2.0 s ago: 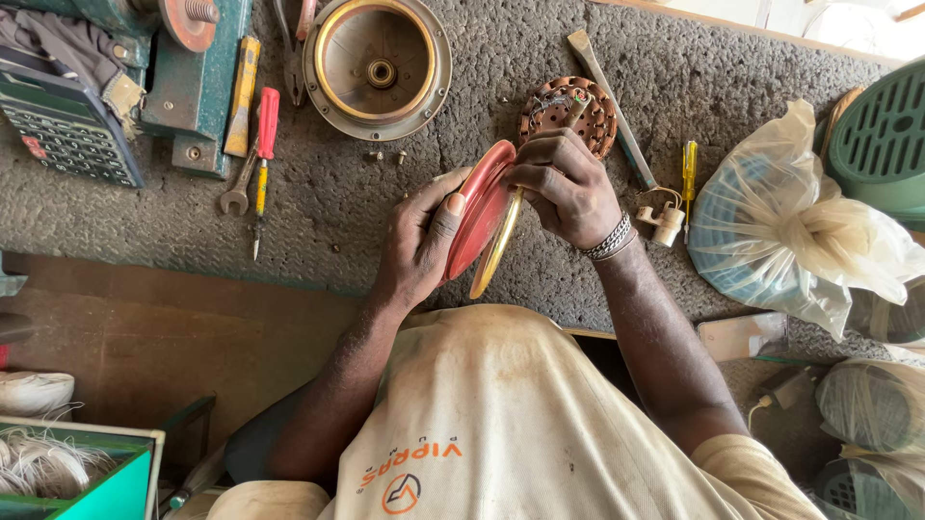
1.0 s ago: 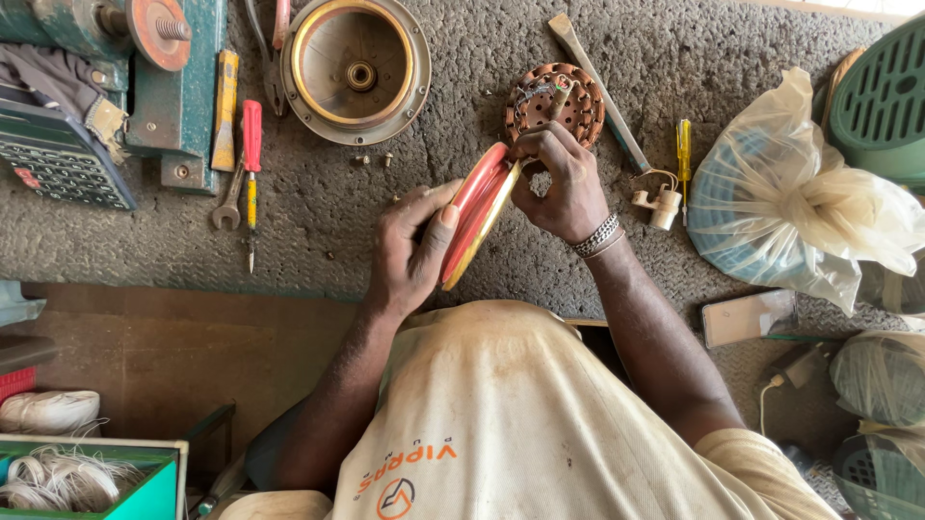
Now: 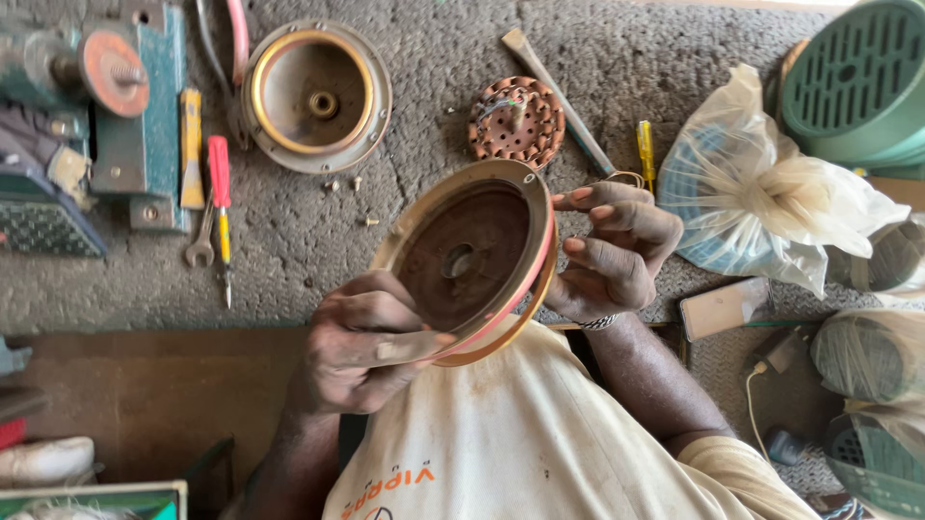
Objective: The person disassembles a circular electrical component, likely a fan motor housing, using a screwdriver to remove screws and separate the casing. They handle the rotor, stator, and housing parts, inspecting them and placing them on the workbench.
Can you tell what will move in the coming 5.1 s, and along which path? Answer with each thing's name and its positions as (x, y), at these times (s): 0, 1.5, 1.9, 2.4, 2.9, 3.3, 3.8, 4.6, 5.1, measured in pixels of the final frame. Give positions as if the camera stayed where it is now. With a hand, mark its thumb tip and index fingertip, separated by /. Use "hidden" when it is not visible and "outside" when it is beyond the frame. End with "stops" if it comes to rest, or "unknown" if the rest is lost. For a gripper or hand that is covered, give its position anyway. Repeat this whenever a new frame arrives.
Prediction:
red round motor housing cover: (462, 260) (415, 236) (426, 238) (439, 238) (452, 236) (458, 210) (443, 224) (440, 224) (447, 225)
gold trim ring: (488, 282) (407, 223) (420, 220) (431, 214) (442, 201) (444, 156) hidden hidden hidden
left hand: (437, 360)/(444, 343) (323, 237)/(284, 169) (334, 229)/(324, 175) (359, 225)/(346, 178) (367, 218)/(373, 176) (351, 198)/(394, 193) (352, 217)/(382, 222) (353, 222)/(368, 200) (373, 240)/(378, 177)
right hand: (528, 261)/(576, 241) (520, 222)/(504, 163) (519, 231)/(502, 175) (524, 217)/(519, 175) (531, 210)/(519, 199) (566, 181)/(542, 197) (541, 193)/(533, 201) (539, 194)/(528, 197) (541, 195)/(525, 189)

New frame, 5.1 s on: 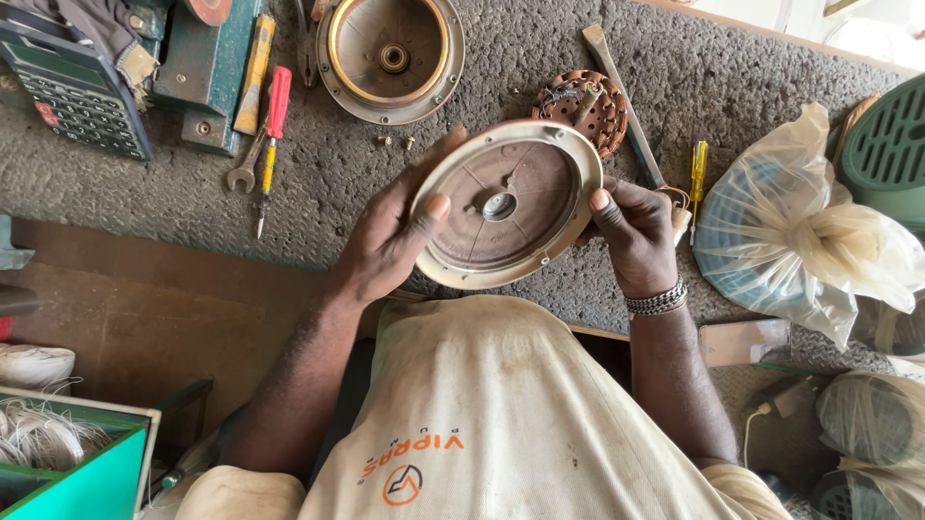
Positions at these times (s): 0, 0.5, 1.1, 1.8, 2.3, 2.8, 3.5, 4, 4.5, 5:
red round motor housing cover: (504, 204) (502, 205) (478, 220) (474, 204) (481, 204) (498, 178) (373, 231) (349, 221) (362, 225) (402, 228)
left hand: (439, 199)/(456, 138) (440, 197)/(456, 136) (412, 221)/(461, 135) (393, 174)/(427, 107) (404, 174)/(434, 106) (418, 177)/(436, 133) (306, 224)/(306, 235) (279, 235)/(290, 230) (302, 250)/(309, 251) (351, 250)/(352, 236)
right hand: (598, 195)/(580, 187) (588, 185)/(579, 166) (561, 192)/(560, 165) (588, 192)/(567, 195) (589, 188)/(566, 192) (599, 180)/(576, 176) (624, 219)/(624, 214) (544, 226)/(542, 218) (513, 112)/(507, 97) (512, 127)/(507, 125)

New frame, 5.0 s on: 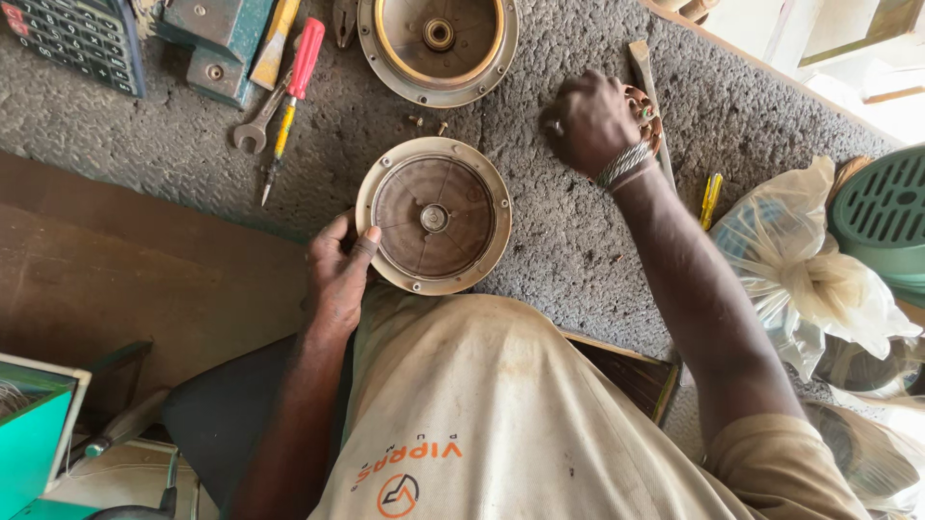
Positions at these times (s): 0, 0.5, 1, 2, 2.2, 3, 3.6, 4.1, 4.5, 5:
red round motor housing cover: (434, 215) (445, 216) (445, 217) (583, 253) (576, 258) (547, 224) (529, 229) (527, 230) (524, 234) (533, 230)
left hand: (377, 230)/(378, 215) (389, 234)/(390, 222) (397, 240)/(387, 206) (532, 270)/(556, 241) (528, 282)/(562, 254) (502, 209)/(494, 181) (489, 220)/(485, 189) stops
right hand: (551, 127)/(546, 124) (552, 129)/(559, 116) (560, 173)/(553, 159) (668, 234)/(666, 229) (671, 257)/(672, 246) (541, 205)/(548, 193) (505, 200)/(504, 190) (498, 197)/(496, 186) (506, 201)/(503, 186) (737, 198)/(737, 208)

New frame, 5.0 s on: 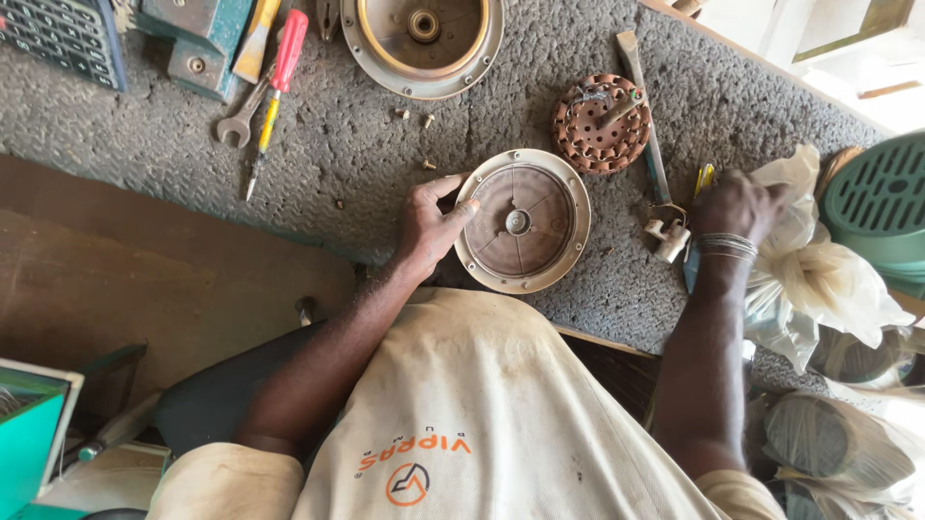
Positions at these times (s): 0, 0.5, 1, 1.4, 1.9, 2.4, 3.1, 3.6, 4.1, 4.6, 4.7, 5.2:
yellow screwdriver: (702, 185) (705, 168) (516, 163) (513, 162) (513, 161) (494, 174) (490, 178) (498, 173) (505, 171) (499, 178) (498, 170) (505, 174)
right hand: (717, 193)/(716, 202) (717, 178)/(729, 163) (517, 170)/(533, 122) (519, 169)/(531, 117) (519, 166)/(527, 116) (495, 184)/(506, 150) (489, 190)/(504, 163) (500, 190)/(515, 165) (495, 180)/(522, 145) (488, 185)/(509, 163) (486, 179)/(510, 152) (500, 187)/(525, 160)

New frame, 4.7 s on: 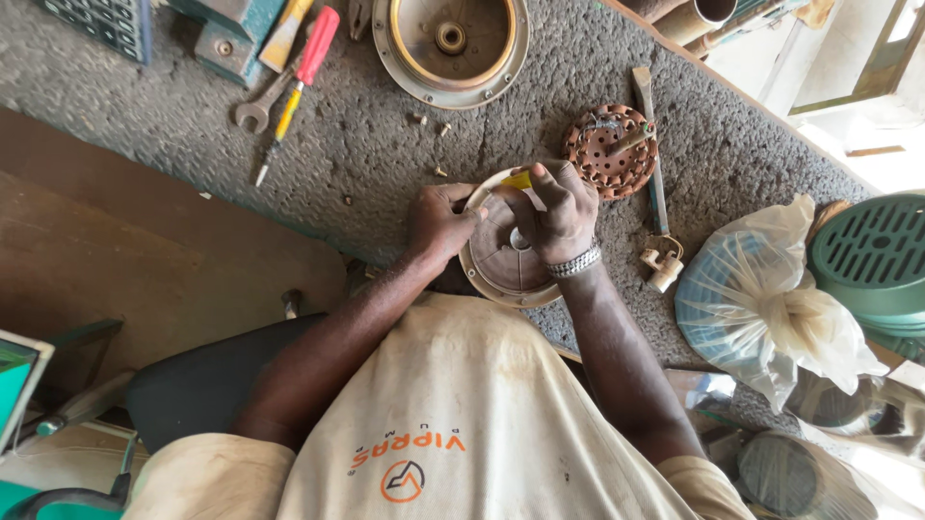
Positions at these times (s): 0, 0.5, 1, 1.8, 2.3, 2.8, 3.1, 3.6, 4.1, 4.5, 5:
red round motor housing cover: (522, 237) (520, 233) (521, 242) (512, 231) (478, 212) (413, 170) (472, 203) (514, 227) (513, 237) stops
yellow screwdriver: (516, 181) (520, 185) (512, 187) (621, 219) (636, 233) (563, 236) (561, 232) (605, 226) (619, 226) (626, 236) (542, 188)
left hand: (485, 211)/(487, 192) (483, 212)/(484, 194) (486, 214)/(487, 196) (465, 224)/(476, 193) (432, 242)/(428, 180) (375, 227)/(366, 160) (435, 251)/(436, 200) (469, 219)/(467, 195) (494, 196)/(503, 183) (491, 197)/(501, 185) (489, 204)/(501, 179)
right hand: (503, 188)/(533, 163) (514, 198)/(544, 173) (506, 190)/(529, 165) (616, 222)/(625, 200) (631, 238)/(638, 218) (556, 231)/(553, 214) (551, 231)/(555, 218) (584, 216)/(593, 214) (596, 210)/(602, 207) (603, 225)/(608, 218) (522, 187)/(525, 176)

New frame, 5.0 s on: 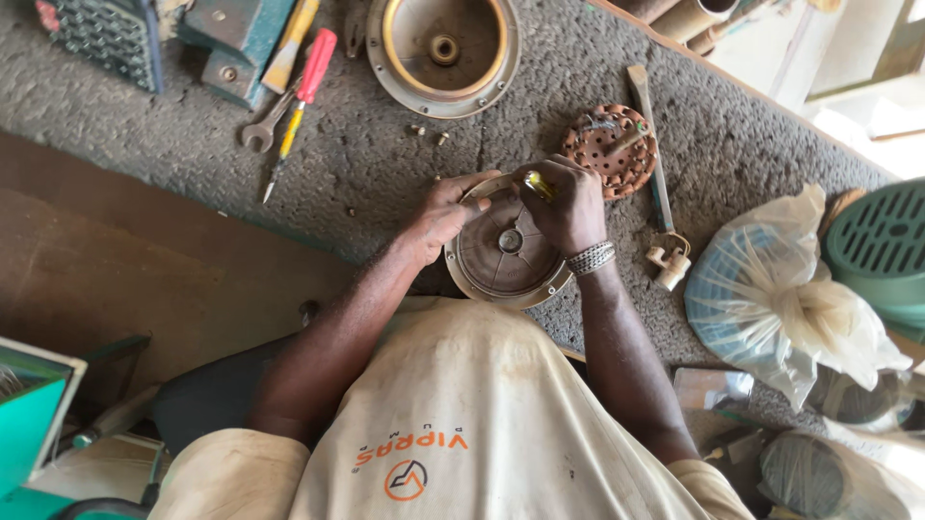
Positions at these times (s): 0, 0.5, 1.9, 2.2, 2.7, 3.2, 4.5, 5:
yellow screwdriver: (538, 186) (537, 186) (553, 165) (569, 172) (553, 177) (549, 176) (532, 177) (527, 170)
right hand: (519, 186)/(521, 175) (511, 189)/(514, 176) (542, 177)/(540, 147) (578, 173)/(601, 153) (552, 178)/(589, 165) (551, 173)/(589, 165) (523, 172)/(558, 164) (532, 168)/(565, 157)

